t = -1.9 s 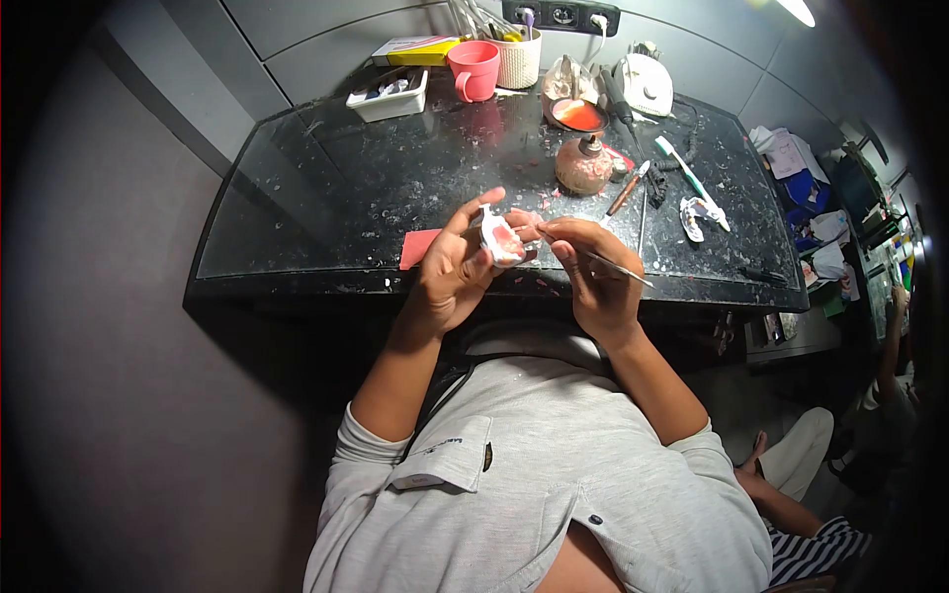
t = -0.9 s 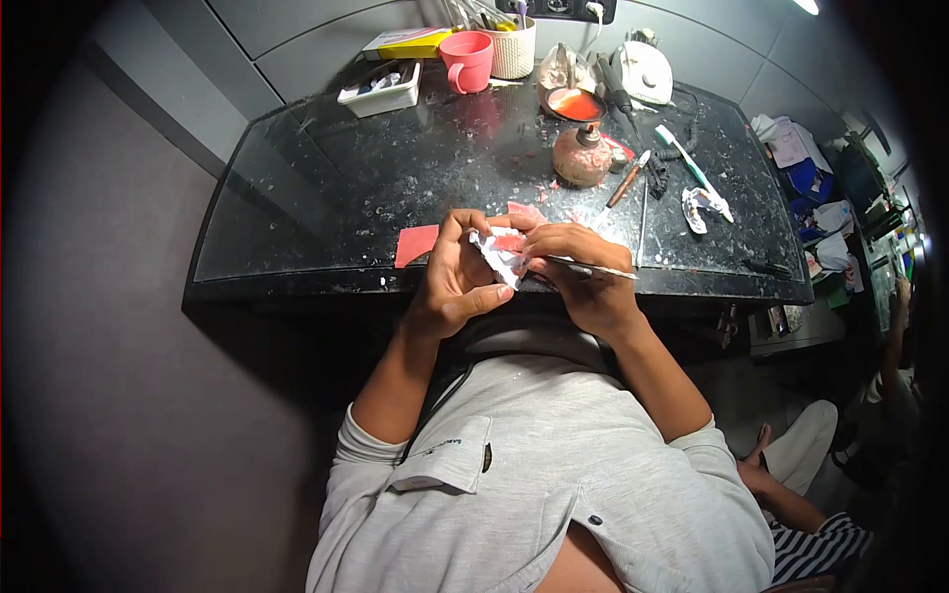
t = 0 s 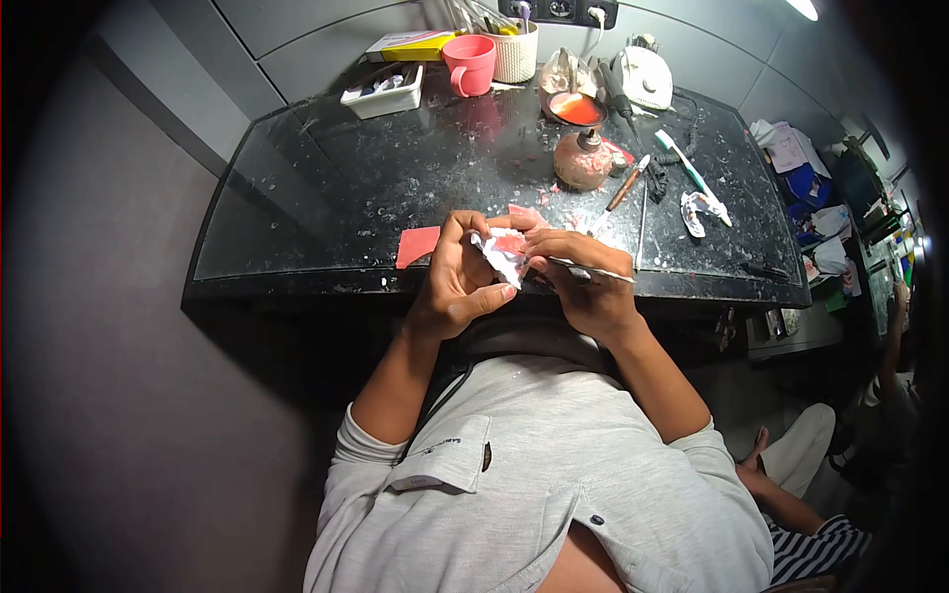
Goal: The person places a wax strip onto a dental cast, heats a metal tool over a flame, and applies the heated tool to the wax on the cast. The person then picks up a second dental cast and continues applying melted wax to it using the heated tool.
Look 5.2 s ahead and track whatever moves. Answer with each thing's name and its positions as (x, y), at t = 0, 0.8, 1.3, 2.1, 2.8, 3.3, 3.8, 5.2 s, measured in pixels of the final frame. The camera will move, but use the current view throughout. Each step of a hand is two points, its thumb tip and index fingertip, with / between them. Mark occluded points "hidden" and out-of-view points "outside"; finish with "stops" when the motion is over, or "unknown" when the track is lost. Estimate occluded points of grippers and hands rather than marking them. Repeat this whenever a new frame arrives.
flat all-metal carving knife: (580, 267) (583, 263) (575, 274) (583, 269) (589, 250) (601, 274) (539, 283) (556, 270)
left hand: (510, 288)/(490, 222) (514, 287)/(494, 234) (504, 245)/(491, 233) (504, 250)/(492, 238) (502, 248)/(489, 231) (486, 241)/(484, 217) (492, 256)/(491, 224) (505, 259)/(497, 233)
right hand: (538, 258)/(534, 249) (538, 258)/(542, 248) (531, 266)/(534, 257) (542, 264)/(539, 252) (561, 249)/(549, 252) (558, 244)/(549, 226) (519, 274)/(519, 253) (519, 259)/(531, 248)

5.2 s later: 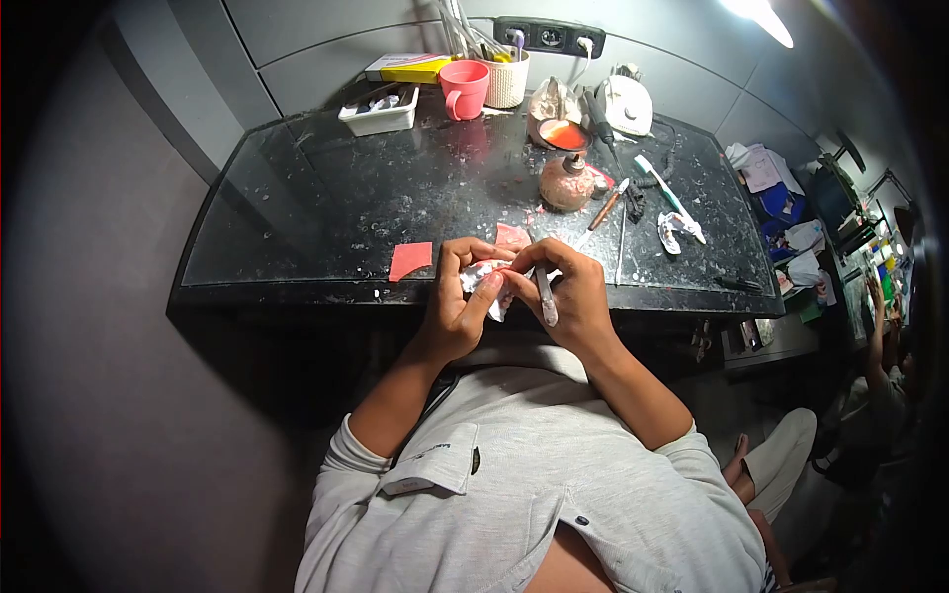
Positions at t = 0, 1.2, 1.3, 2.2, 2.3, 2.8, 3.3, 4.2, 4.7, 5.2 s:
white dental cast with pink wax: (491, 283) (506, 287) (508, 288) (512, 288) (511, 289) (512, 291) (511, 293) (512, 285) (482, 249) (476, 240)
flat all-metal carving knife: (543, 283) (554, 290) (555, 293) (560, 289) (558, 289) (558, 289) (555, 286) (565, 285) (641, 235) (644, 232)
left hand: (496, 272)/(489, 247) (508, 273)/(512, 257) (509, 274)/(513, 259) (510, 277)/(516, 255) (511, 277)/(516, 255) (512, 276)/(517, 256) (509, 274)/(516, 254) (509, 273)/(510, 244) (464, 237)/(464, 205) (487, 254)/(458, 202)
right hand: (508, 272)/(520, 263) (522, 270)/(532, 263) (523, 271)/(533, 264) (527, 272)/(532, 268) (524, 273)/(530, 267) (524, 271)/(532, 269) (523, 268)/(528, 269) (534, 272)/(543, 261) (649, 225)/(651, 207) (598, 200)/(606, 200)

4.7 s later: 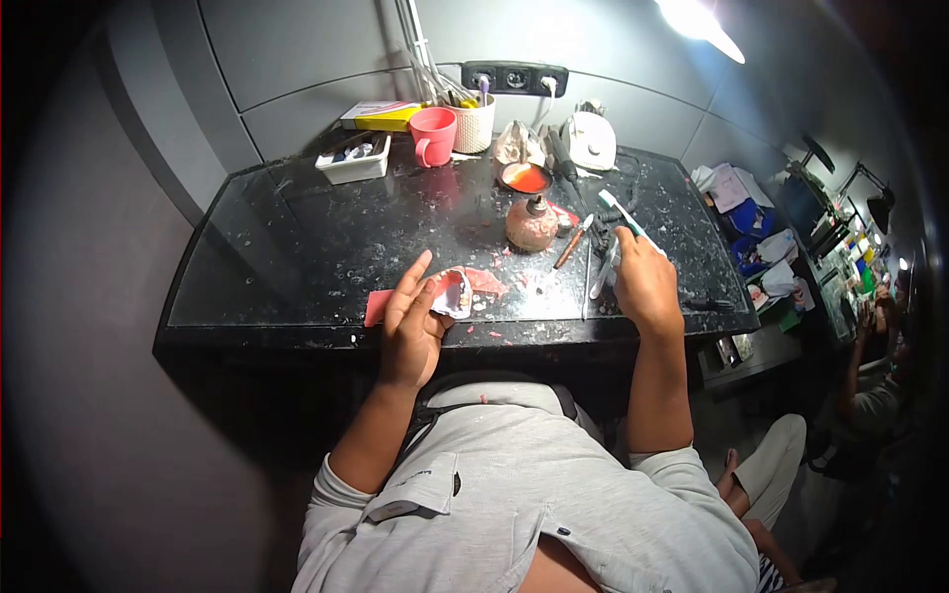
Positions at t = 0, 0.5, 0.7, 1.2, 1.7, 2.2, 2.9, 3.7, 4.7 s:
white dental cast with pink wax: (451, 294) (445, 285) (452, 288) (446, 201) (478, 215) (496, 229) (482, 219) (499, 233) (500, 235)
wooden-handled wax knife: (571, 245) (566, 247) (594, 209) (617, 158) (602, 170) (607, 177) (607, 178) (553, 202) (546, 206)
left hand: (432, 283)/(433, 252) (455, 298)/(427, 249) (464, 300)/(433, 250) (463, 208)/(447, 173) (495, 225)/(482, 190) (510, 240)/(503, 203) (481, 229)/(477, 193) (511, 266)/(500, 212) (517, 266)/(502, 213)
right hand: (613, 258)/(614, 241) (562, 239)/(570, 238) (587, 206)/(601, 193) (622, 147)/(617, 145) (607, 160)/(602, 159) (614, 163)/(611, 164) (612, 165)/(609, 166) (558, 192)/(556, 184) (547, 203)/(546, 193)

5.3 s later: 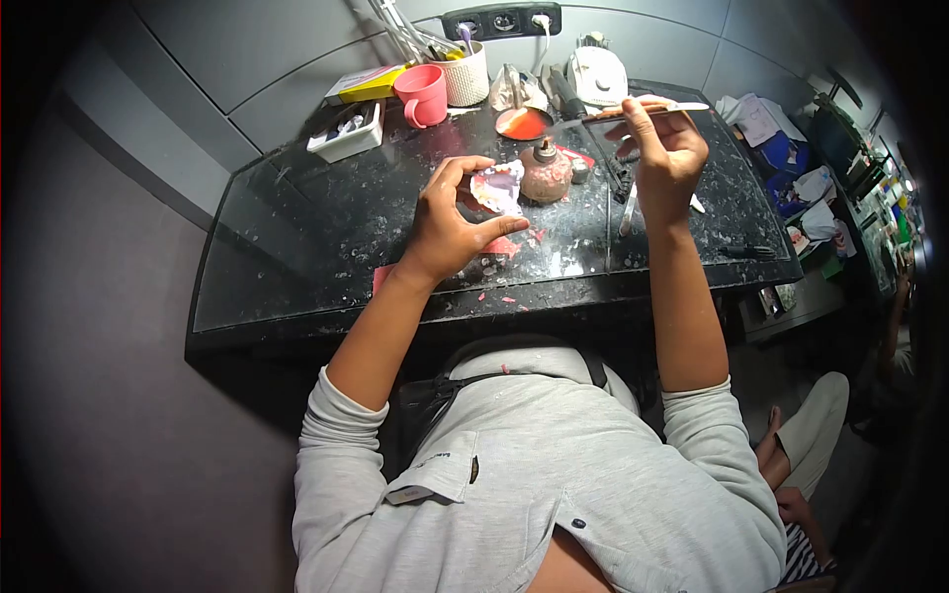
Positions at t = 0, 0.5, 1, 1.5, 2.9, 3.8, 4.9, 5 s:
wooden-handled wax knife: (626, 113) (584, 132) (551, 155) (548, 156) (547, 156) (549, 156) (623, 118) (616, 119)
right hand: (627, 101)/(625, 102) (594, 117)/(591, 113) (549, 150)/(548, 139) (544, 151)/(542, 142) (543, 154)/(543, 141) (550, 150)/(548, 140) (619, 103)/(622, 105) (614, 104)/(616, 106)

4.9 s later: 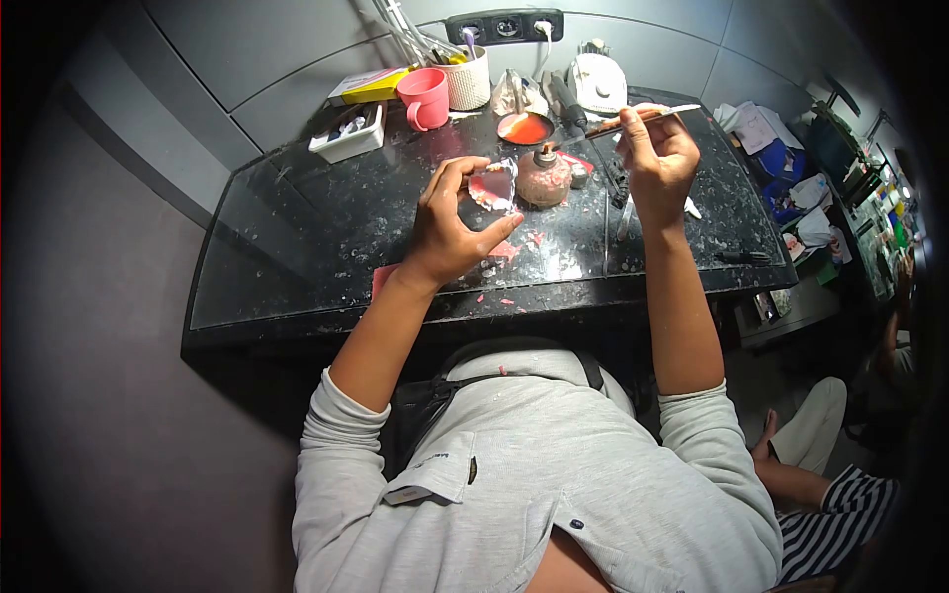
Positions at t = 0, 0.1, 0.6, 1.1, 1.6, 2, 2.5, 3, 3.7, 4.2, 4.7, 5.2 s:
white dental cast with pink wax: (492, 187) (493, 187) (495, 190) (494, 189) (493, 189) (478, 190) (472, 191) (482, 177) (470, 194) (477, 198) (477, 198) (469, 199)
wooden-handled wax knife: (623, 125) (616, 125) (553, 162) (551, 161) (551, 159) (609, 124) (609, 123) (609, 125) (578, 141) (548, 158) (544, 160) (538, 166)
left hand: (512, 212)/(488, 161) (513, 213)/(491, 162) (518, 216)/(495, 164) (517, 215)/(494, 164) (516, 214)/(493, 164) (504, 206)/(475, 158) (502, 210)/(475, 163) (467, 164)/(466, 161) (434, 151)/(486, 169) (440, 156)/(484, 171) stops
right hand: (619, 109)/(621, 112) (614, 110)/(616, 112) (554, 153)/(553, 143) (552, 152)/(550, 142) (558, 147)/(557, 139) (605, 111)/(605, 113) (602, 113)/(605, 111) (607, 114)/(611, 108) (577, 135)/(581, 126) (545, 156)/(552, 142) (541, 159)/(551, 145) (536, 168)/(542, 152)

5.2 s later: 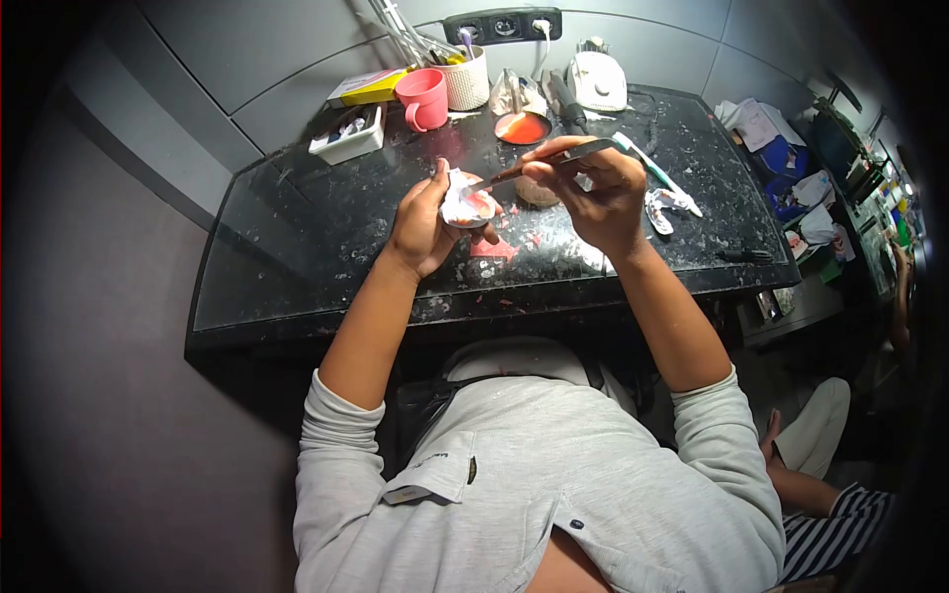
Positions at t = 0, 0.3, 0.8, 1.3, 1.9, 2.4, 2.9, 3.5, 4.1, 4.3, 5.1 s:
wooden-handled wax knife: (534, 166) (532, 169) (532, 170) (528, 177) (571, 143) (597, 122) (541, 168) (534, 174) (534, 170) (540, 168) (606, 119)
left hand: (438, 156)/(483, 179) (439, 156)/(480, 184) (444, 158)/(479, 188) (442, 157)/(477, 186) (434, 152)/(476, 180) (435, 152)/(476, 181) (440, 155)/(477, 184) (438, 154)/(476, 179) (433, 149)/(474, 166) stops
right hand: (532, 168)/(538, 152) (528, 168)/(534, 153) (525, 173)/(532, 159) (522, 179)/(529, 166) (564, 139)/(568, 133) (598, 114)/(602, 111) (532, 169)/(537, 156) (530, 174)/(536, 162) (530, 169)/(538, 162) (534, 167)/(544, 162) (610, 112)/(615, 107)

